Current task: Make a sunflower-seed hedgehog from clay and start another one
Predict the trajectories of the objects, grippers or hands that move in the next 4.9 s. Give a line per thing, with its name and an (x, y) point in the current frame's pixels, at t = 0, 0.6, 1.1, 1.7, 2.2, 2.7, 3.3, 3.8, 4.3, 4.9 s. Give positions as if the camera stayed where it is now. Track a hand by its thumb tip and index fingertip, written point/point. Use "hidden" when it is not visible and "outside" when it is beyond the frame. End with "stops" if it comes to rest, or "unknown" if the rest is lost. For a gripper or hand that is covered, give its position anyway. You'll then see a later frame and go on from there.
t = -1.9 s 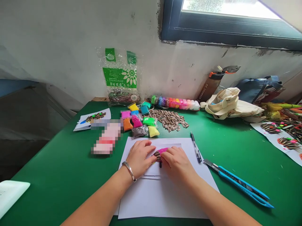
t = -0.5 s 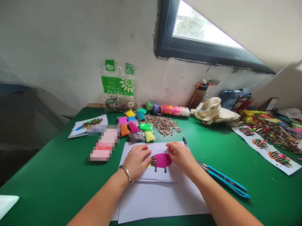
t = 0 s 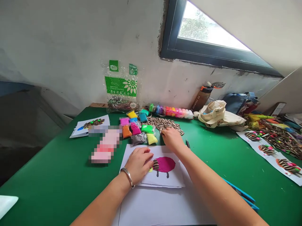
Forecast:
striped sunflower seed: hidden hidden (163, 153) (159, 158) stops
left hand: (152, 161)/(155, 157) (152, 161)/(155, 157) (155, 159)/(158, 154) (154, 160)/(157, 159) (155, 161)/(158, 160) (155, 161)/(158, 160) (155, 162)/(159, 161) (155, 162)/(159, 161) (155, 161)/(159, 161) (154, 161)/(159, 159)
right hand: (165, 134)/(164, 137) (165, 136)/(163, 137) (166, 154)/(160, 152) (166, 157)/(163, 162) (165, 159)/(160, 163) (164, 157)/(160, 162) (163, 156)/(160, 161) (163, 157)/(158, 159) (163, 158)/(163, 163) (172, 147)/(167, 147)

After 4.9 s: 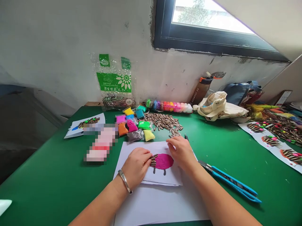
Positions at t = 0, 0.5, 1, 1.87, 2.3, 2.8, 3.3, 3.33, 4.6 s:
striped sunflower seed: hidden hidden (169, 136) (155, 157) stops
right hand: (169, 143)/(164, 144) (172, 141)/(169, 143) (172, 143)/(170, 144) (160, 156)/(158, 162) (159, 155)/(159, 162) (160, 157)/(158, 162) (157, 158)/(157, 164) (158, 157)/(157, 163) (175, 140)/(170, 137)

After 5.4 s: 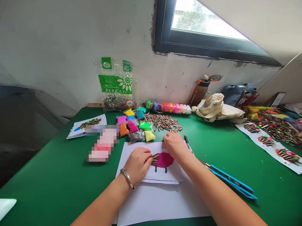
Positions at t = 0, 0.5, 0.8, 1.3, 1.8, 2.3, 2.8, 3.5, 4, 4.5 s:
right hand: (169, 142)/(167, 145) (165, 140)/(162, 141) (166, 154)/(162, 158) (163, 158)/(161, 163) (162, 158)/(162, 163) (161, 158)/(161, 164) (163, 159)/(164, 164) (172, 137)/(172, 140) (168, 151)/(164, 155) (164, 161)/(159, 164)

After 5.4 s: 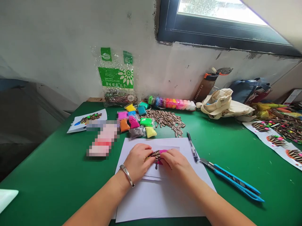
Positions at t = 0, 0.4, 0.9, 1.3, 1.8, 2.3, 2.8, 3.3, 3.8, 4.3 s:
striped sunflower seed: hidden hidden hidden hidden (175, 135) (172, 130) (160, 163) stops
right hand: (163, 157)/(161, 162) (161, 157)/(160, 162) (164, 157)/(165, 163) (163, 157)/(163, 163) (180, 137)/(178, 141) (175, 134)/(174, 136) (166, 163)/(158, 163) (165, 163)/(158, 164) (163, 162)/(159, 165) (163, 162)/(161, 163)

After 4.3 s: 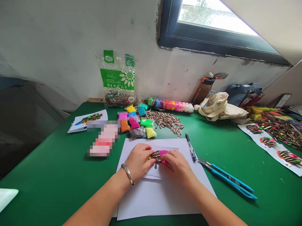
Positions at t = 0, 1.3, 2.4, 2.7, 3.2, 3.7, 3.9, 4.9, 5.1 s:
paper card with pink clay hedgehog: (159, 159) (159, 159) (159, 158) (156, 153) (154, 154) stops
striped sunflower seed: hidden hidden hidden hidden hidden hidden hidden (160, 126) (157, 143)
left hand: (155, 159)/(157, 155) (152, 155)/(157, 155) (152, 152)/(155, 152) (148, 149)/(151, 149) (147, 148)/(150, 148) (146, 150)/(152, 149) stops
right hand: (163, 161)/(161, 162) (163, 157)/(161, 161) (175, 146)/(168, 143) (169, 140)/(162, 139) (168, 143)/(163, 144) (168, 143)/(163, 144) (169, 142)/(164, 142) (165, 130)/(160, 129) (162, 141)/(157, 142)

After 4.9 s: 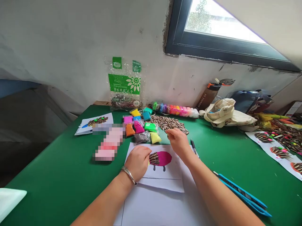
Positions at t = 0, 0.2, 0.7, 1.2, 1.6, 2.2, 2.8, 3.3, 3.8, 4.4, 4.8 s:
striped sunflower seed: (165, 131) (163, 149) (158, 152) stops
right hand: (170, 135)/(165, 134) (168, 147)/(163, 148) (163, 149)/(159, 153) (162, 150)/(161, 156) (161, 151)/(161, 157) (164, 150)/(165, 157) (162, 151)/(164, 157) (170, 146)/(168, 150) (178, 139)/(175, 139) (172, 144)/(171, 147) (178, 144)/(174, 147)

